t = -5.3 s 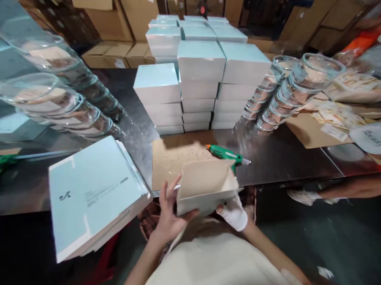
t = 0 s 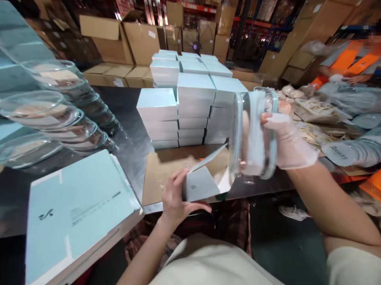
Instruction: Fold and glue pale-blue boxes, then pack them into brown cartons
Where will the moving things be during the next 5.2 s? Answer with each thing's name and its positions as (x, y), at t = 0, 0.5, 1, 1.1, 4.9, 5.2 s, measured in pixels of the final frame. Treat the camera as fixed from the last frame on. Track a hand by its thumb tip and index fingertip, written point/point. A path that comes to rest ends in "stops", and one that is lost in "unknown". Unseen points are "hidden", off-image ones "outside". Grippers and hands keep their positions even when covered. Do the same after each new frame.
pale-blue box: (205, 178) (201, 185) (191, 191) (193, 192) (154, 88) (156, 87)
left hand: (212, 205)/(187, 168) (184, 212)/(174, 185) (176, 215)/(172, 202) (177, 223)/(176, 204) unknown

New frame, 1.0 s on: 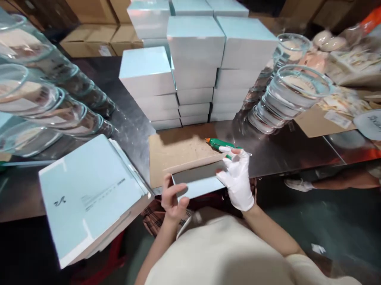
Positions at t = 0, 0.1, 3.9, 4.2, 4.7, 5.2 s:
pale-blue box: (199, 180) (201, 180) (140, 48) (139, 43) stops
right hand: (220, 166)/(231, 150) (231, 161)/(232, 155) (161, 67)/(144, 46) (172, 102)/(158, 75) (261, 159)/(265, 151) (286, 147)/(296, 125)

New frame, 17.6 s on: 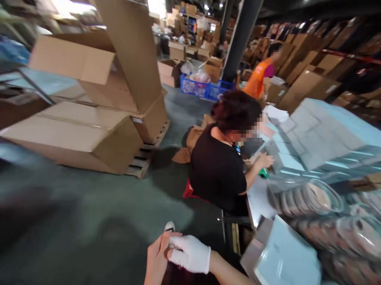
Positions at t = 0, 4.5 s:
right hand: (164, 257)/(162, 257) (268, 140)/(267, 140)

